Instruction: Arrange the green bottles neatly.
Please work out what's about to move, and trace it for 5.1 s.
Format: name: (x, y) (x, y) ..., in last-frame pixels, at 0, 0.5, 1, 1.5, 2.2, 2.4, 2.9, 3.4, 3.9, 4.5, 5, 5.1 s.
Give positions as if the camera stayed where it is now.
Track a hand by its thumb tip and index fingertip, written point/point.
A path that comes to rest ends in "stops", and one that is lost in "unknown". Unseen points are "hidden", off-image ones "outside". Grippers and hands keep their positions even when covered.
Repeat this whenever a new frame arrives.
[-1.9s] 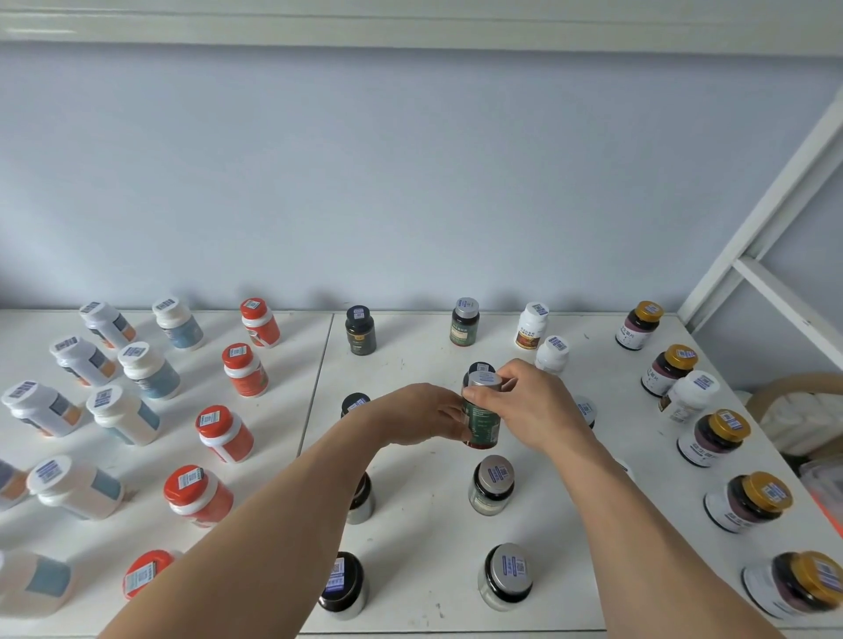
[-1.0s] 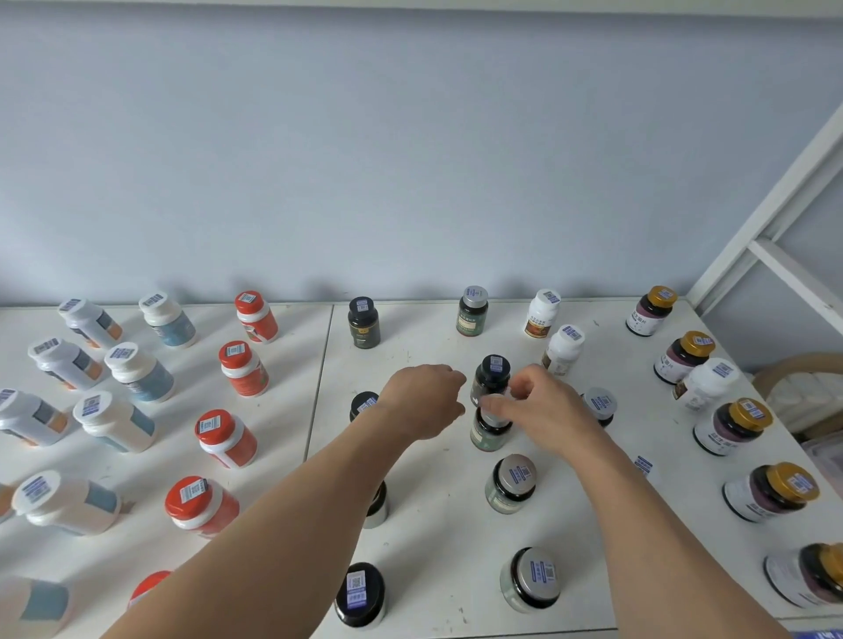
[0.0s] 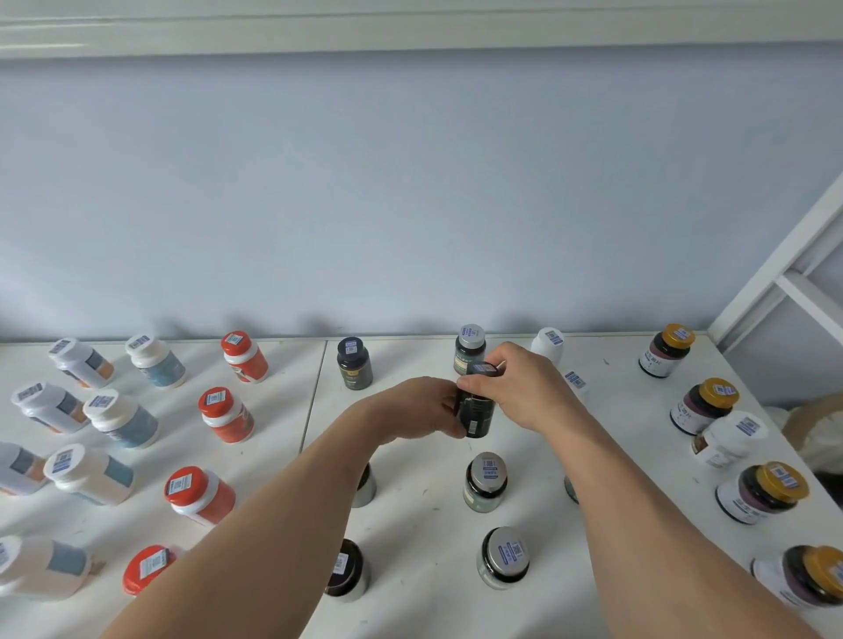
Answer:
black bottle with black cap: (476, 402) (474, 399) (398, 390) (347, 409) stops
left hand: (461, 433)/(468, 416) (456, 431)/(466, 413) (364, 386)/(374, 368) (317, 402)/(328, 378) (379, 360)/(383, 343) (431, 361)/(428, 332) (468, 373)/(461, 360) (467, 368)/(474, 360) (466, 366)/(474, 355) (442, 365)/(437, 345) (476, 368)/(467, 357) (488, 379)/(479, 366)
right hand: (458, 378)/(485, 375) (456, 373)/(485, 372) (377, 376)/(405, 356) (329, 403)/(352, 382) (426, 332)/(446, 311) (456, 343)/(474, 312) (462, 343)/(470, 332) (457, 324)/(482, 330) (457, 324)/(482, 328) (449, 344)/(465, 329) (491, 369)/(497, 359) (507, 383)/(510, 371)

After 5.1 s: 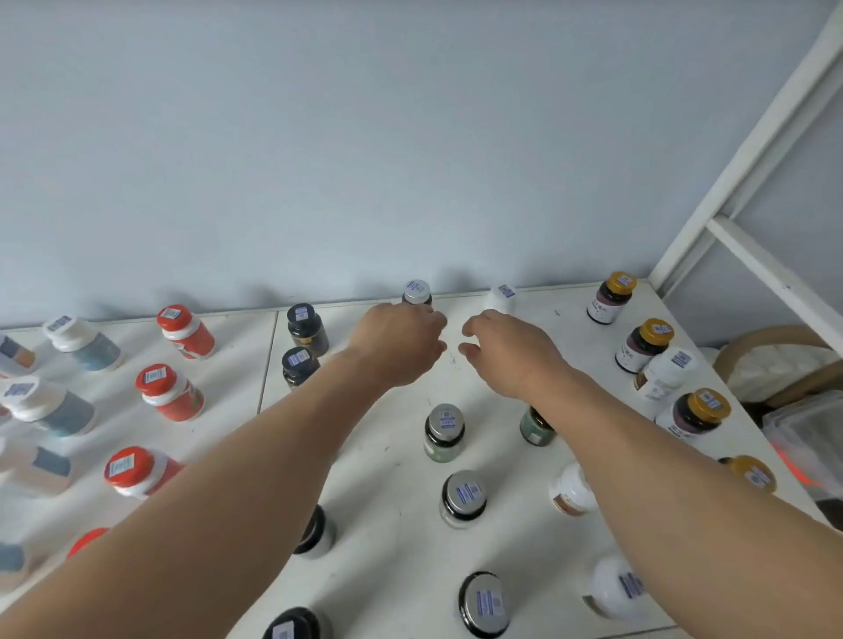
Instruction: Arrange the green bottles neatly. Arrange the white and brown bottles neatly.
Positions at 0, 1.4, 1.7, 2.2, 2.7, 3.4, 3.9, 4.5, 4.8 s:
white bottle with brown label: (614, 588) (614, 588) (614, 588) (614, 588) (637, 605) (627, 585) (616, 594) stops
white bottle with brown label: (572, 490) (572, 490) (572, 490) (572, 490) (572, 490) (572, 490) (572, 490) (572, 490) (583, 476)
left hand: (443, 335)/(434, 324) outside/(568, 585) outside/(564, 589) outside/(575, 581) outside/(642, 628) outside/(646, 609) (587, 604)/(581, 546) (583, 526)/(573, 463) (574, 501)/(551, 445)
right hand: (462, 337)/(465, 326) outside/(654, 595) outside/(653, 595) outside/(657, 556) (643, 609)/(629, 554) (622, 582)/(639, 533) (613, 615)/(637, 577) (608, 502)/(608, 436) (591, 491)/(578, 446)

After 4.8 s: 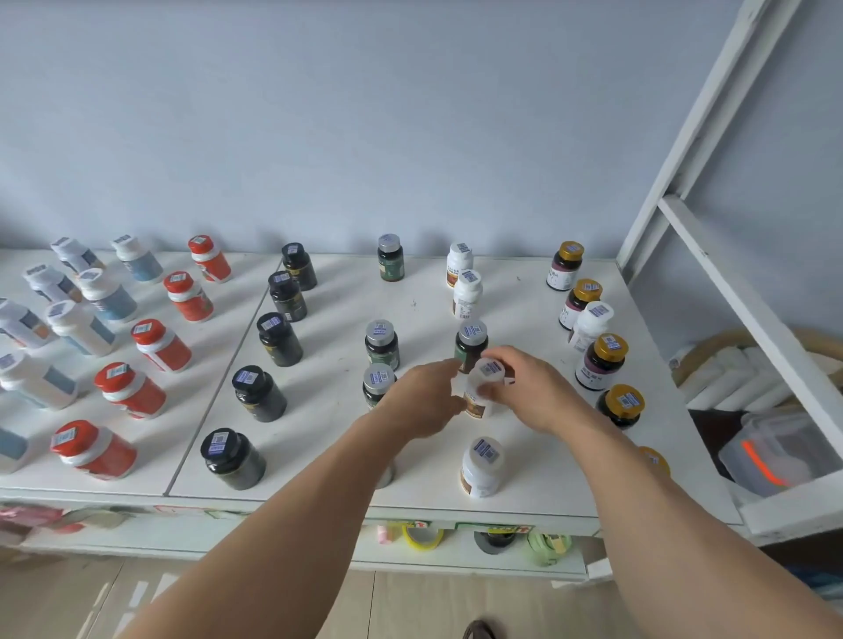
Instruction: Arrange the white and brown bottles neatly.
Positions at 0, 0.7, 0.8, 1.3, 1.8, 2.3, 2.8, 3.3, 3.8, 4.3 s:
green bottle with silver cap: (470, 343) (470, 343) (470, 343) (470, 343) (470, 343) (471, 340) (473, 318) (473, 319) (476, 311) (421, 290)
left hand: (464, 397)/(459, 357) (472, 398)/(481, 386) (472, 399)/(480, 387) (455, 387)/(465, 354) (445, 354)/(452, 321) (454, 337)/(457, 310) (457, 331)/(466, 322) (458, 334)/(471, 321) (461, 321)/(465, 309) (399, 286)/(402, 270)
right hand: (476, 388)/(478, 358) (463, 365)/(492, 352) (463, 366)/(494, 354) (461, 391)/(483, 372) (462, 356)/(487, 336) (462, 342)/(467, 318) (453, 295)/(487, 293) (453, 291)/(493, 295) (453, 287)/(490, 289) (405, 282)/(422, 269)

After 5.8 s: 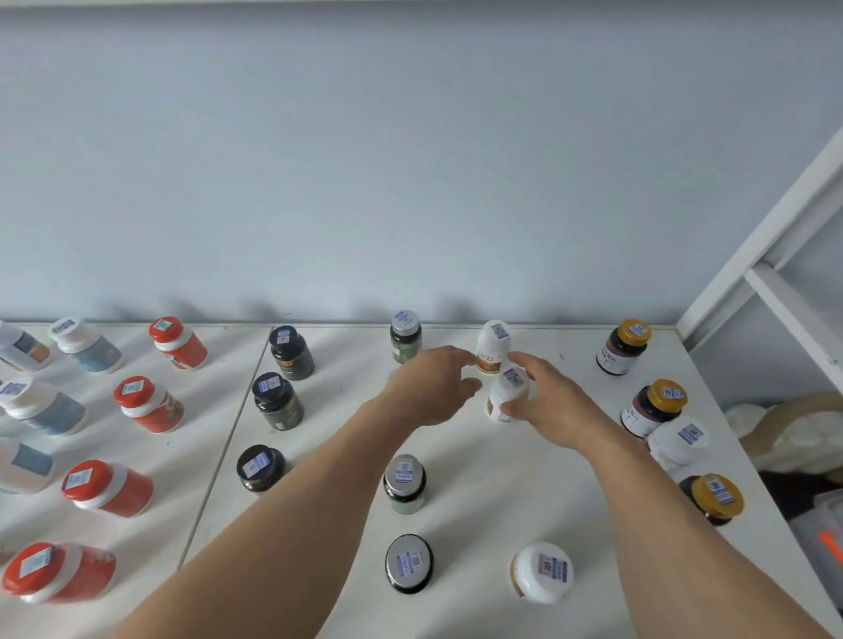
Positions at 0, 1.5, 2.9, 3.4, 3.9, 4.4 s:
white bottle with brown label: (493, 345) (493, 345) (502, 325) (499, 325) (494, 330) (492, 334)
left hand: (476, 377)/(473, 353) (474, 394)/(488, 374) (476, 337)/(500, 333) (480, 332)/(499, 326) (477, 332)/(494, 324) (464, 330)/(471, 323)
right hand: (502, 403)/(507, 353) (504, 397)/(507, 366) (489, 308)/(511, 300) (483, 305)/(508, 300) (479, 317)/(503, 309) (488, 330)/(505, 306)

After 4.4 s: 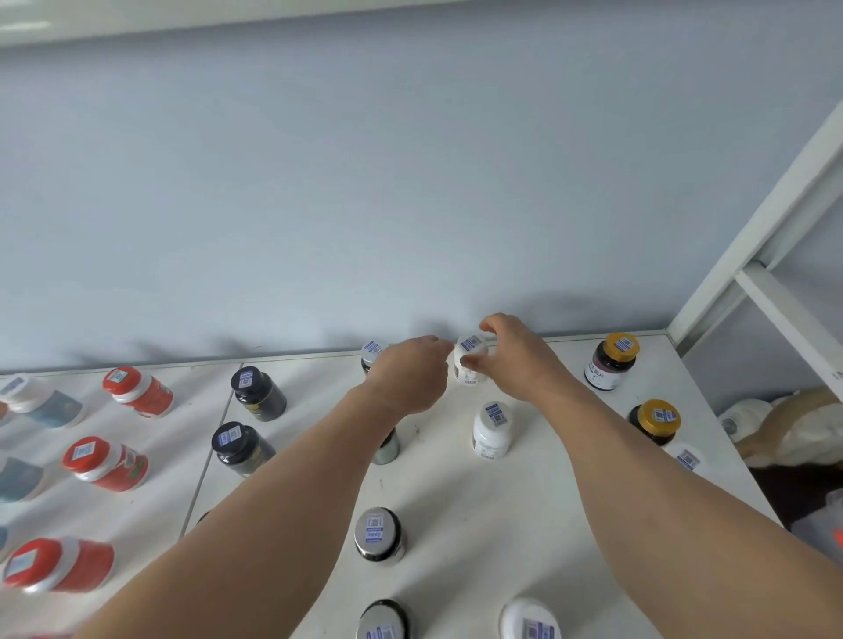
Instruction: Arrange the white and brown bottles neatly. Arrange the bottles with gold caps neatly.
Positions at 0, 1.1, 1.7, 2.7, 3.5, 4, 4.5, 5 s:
left hand: (438, 359)/(446, 347) outside outside outside outside outside outside outside/(688, 614)
right hand: (464, 355)/(481, 326) outside/(680, 618) outside outside outside outside outside outside/(783, 590)

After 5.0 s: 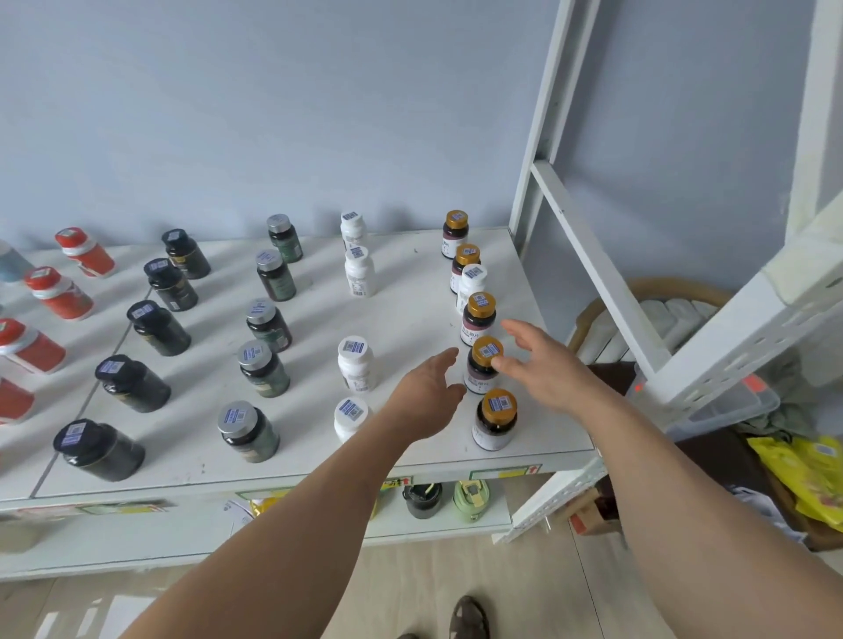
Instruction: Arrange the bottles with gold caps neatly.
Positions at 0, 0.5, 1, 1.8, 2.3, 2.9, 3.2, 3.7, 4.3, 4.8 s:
dark bottle with gold cap: (483, 365) (487, 352) (488, 342) (485, 365) stops
left hand: (460, 383)/(453, 344) (471, 359)/(483, 341) (478, 341)/(488, 324) (457, 344)/(459, 328) (456, 321)/(453, 297) (467, 288)/(470, 291) (459, 289)/(466, 295) (451, 298)/(458, 301) (443, 293)/(445, 288) (453, 286)/(457, 280)
right hand: (494, 357)/(501, 319) (473, 348)/(482, 323) (468, 325)/(490, 307) (466, 367)/(489, 340) (471, 315)/(476, 289) (464, 289)/(485, 275) (458, 282)/(483, 273) (458, 291)/(477, 281) (466, 290)/(485, 279) (465, 283)/(470, 265)

